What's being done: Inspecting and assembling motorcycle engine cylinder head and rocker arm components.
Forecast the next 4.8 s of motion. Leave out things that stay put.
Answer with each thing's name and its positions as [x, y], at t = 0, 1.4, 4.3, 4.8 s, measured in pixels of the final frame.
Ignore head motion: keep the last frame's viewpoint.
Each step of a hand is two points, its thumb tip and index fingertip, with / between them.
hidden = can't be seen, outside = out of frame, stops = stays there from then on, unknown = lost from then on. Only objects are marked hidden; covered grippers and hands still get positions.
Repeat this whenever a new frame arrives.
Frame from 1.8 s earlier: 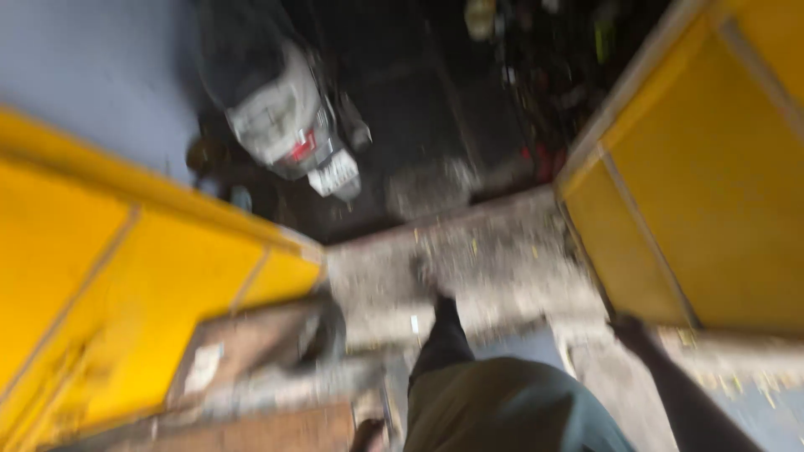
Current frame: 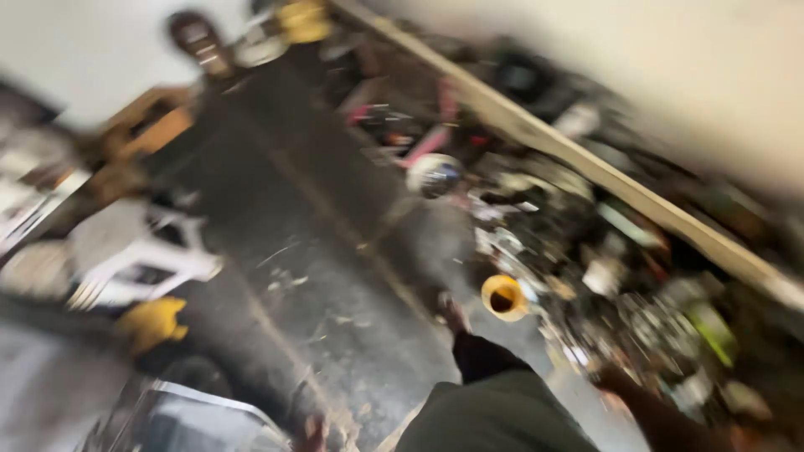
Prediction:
brass-coloured rocker arm assembly: hidden hidden [169, 120] [119, 53]
right hand: [566, 367]/[578, 367] [248, 55]/[256, 58] [169, 115]/[175, 115] [114, 57]/[119, 55]

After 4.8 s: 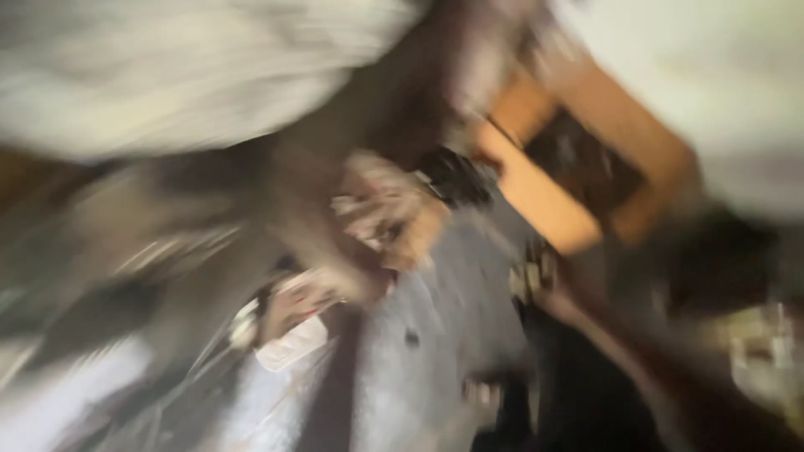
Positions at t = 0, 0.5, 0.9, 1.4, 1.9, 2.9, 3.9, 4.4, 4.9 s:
brass-coloured rocker arm assembly: [533, 274] outside outside outside outside outside outside outside outside
left hand: [483, 233]/[453, 197] [451, 437]/[458, 415] outside outside outside outside outside outside outside

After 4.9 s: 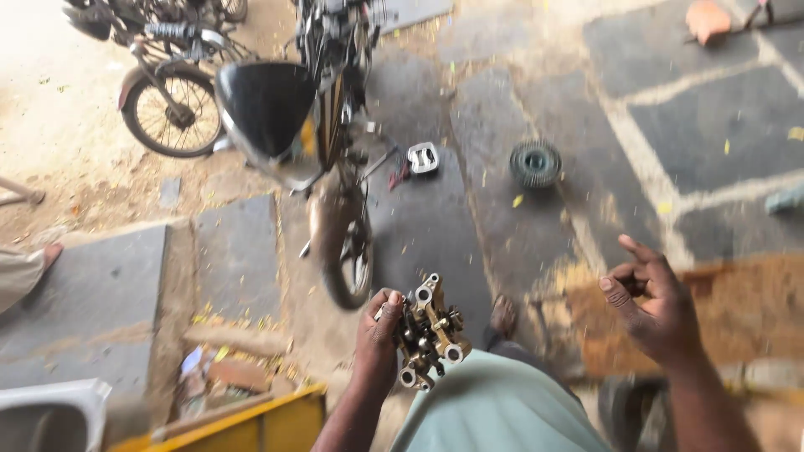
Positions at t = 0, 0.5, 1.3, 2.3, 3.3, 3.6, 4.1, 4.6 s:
brass-coloured rocker arm assembly: [428, 334] [449, 95] outside [462, 67] [460, 61] stops
left hand: [397, 296]/[405, 311] [430, 68]/[436, 85] outside [457, 64]/[448, 73] [452, 55]/[443, 57] [447, 58]/[439, 60] stops
right hand: [602, 286]/[618, 242] [480, 92]/[468, 74] outside [473, 65]/[467, 63] [469, 51]/[464, 47] [468, 63]/[465, 60] stops

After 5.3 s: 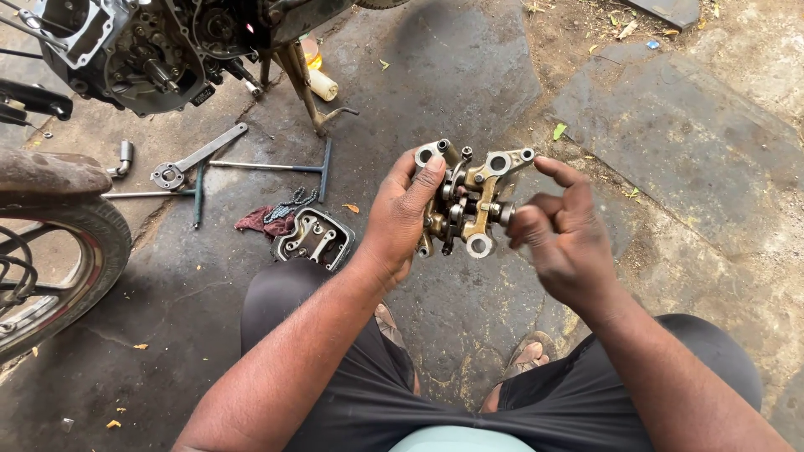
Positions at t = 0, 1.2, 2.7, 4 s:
left hand: [436, 159]/[447, 156] [447, 172]/[445, 157] [457, 177]/[448, 157] [454, 175]/[445, 159]
right hand: [514, 223]/[542, 166] [501, 231]/[501, 198] [524, 203]/[521, 189] [508, 228]/[503, 200]

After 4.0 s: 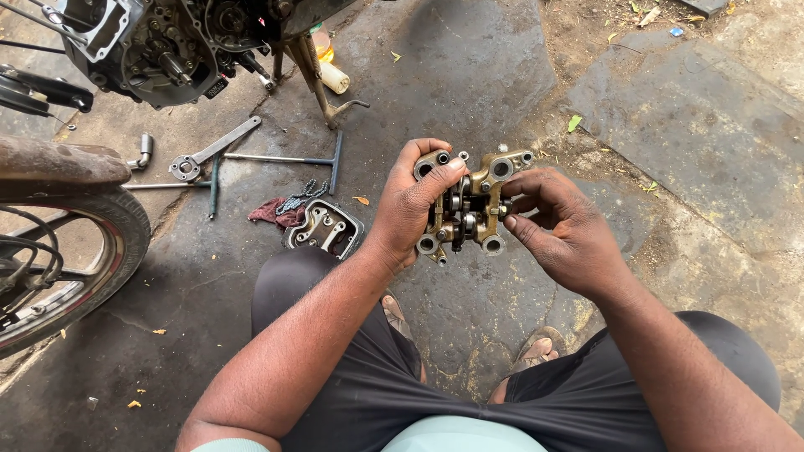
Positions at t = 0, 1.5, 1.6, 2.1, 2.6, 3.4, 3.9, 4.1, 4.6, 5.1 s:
brass-coloured rocker arm assembly: [467, 205] [502, 215] [509, 219] [514, 218] [468, 205] [471, 207] [477, 205] [509, 218] [606, 259] [579, 280]
left hand: [456, 165]/[449, 149] [500, 226]/[480, 173] [507, 237]/[486, 176] [514, 244]/[491, 180] [450, 159]/[442, 158] [453, 161]/[459, 172] [468, 166]/[454, 153] [543, 195]/[511, 162] [333, 194]/[322, 179] [308, 240]/[273, 242]
right hand: [510, 219]/[505, 190] [514, 227]/[514, 180] [510, 238]/[504, 199] [515, 245]/[510, 215] [503, 233]/[517, 201] [473, 256]/[489, 196] [490, 260]/[516, 167] [536, 228]/[511, 192] [651, 240]/[590, 246] [612, 257]/[572, 266]

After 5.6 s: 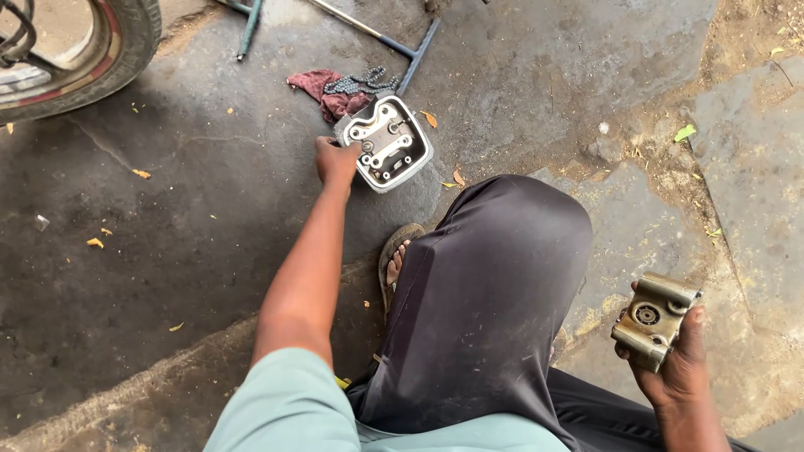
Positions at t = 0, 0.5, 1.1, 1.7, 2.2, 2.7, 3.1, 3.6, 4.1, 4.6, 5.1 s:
brass-coloured rocker arm assembly: [653, 320] [634, 307] [553, 283] [577, 309] stops
finned metal cylinder head: [383, 143] [428, 134] [457, 134] [742, 166] [714, 340] [698, 339] [724, 317] [746, 250] outside outside [693, 263]
left hand: [359, 146]/[336, 141] [433, 136]/[399, 108] [450, 123]/[441, 76] [667, 95]/outside [706, 286]/[774, 164] [735, 301]/[803, 159] [746, 275]/[791, 122] [699, 177]/[708, 63] [701, 163]/[690, 59] [713, 183]/[716, 84] [714, 210]/[731, 111]
right hand: [706, 310]/[653, 283] [676, 296]/[633, 288] [515, 280]/[536, 260] [543, 195]/[556, 177] [685, 224]/[663, 181] [687, 211]/[672, 184] [717, 191]/[696, 171] [769, 178]/[751, 150] outside [802, 263]/[763, 167] [710, 200]/[665, 175]

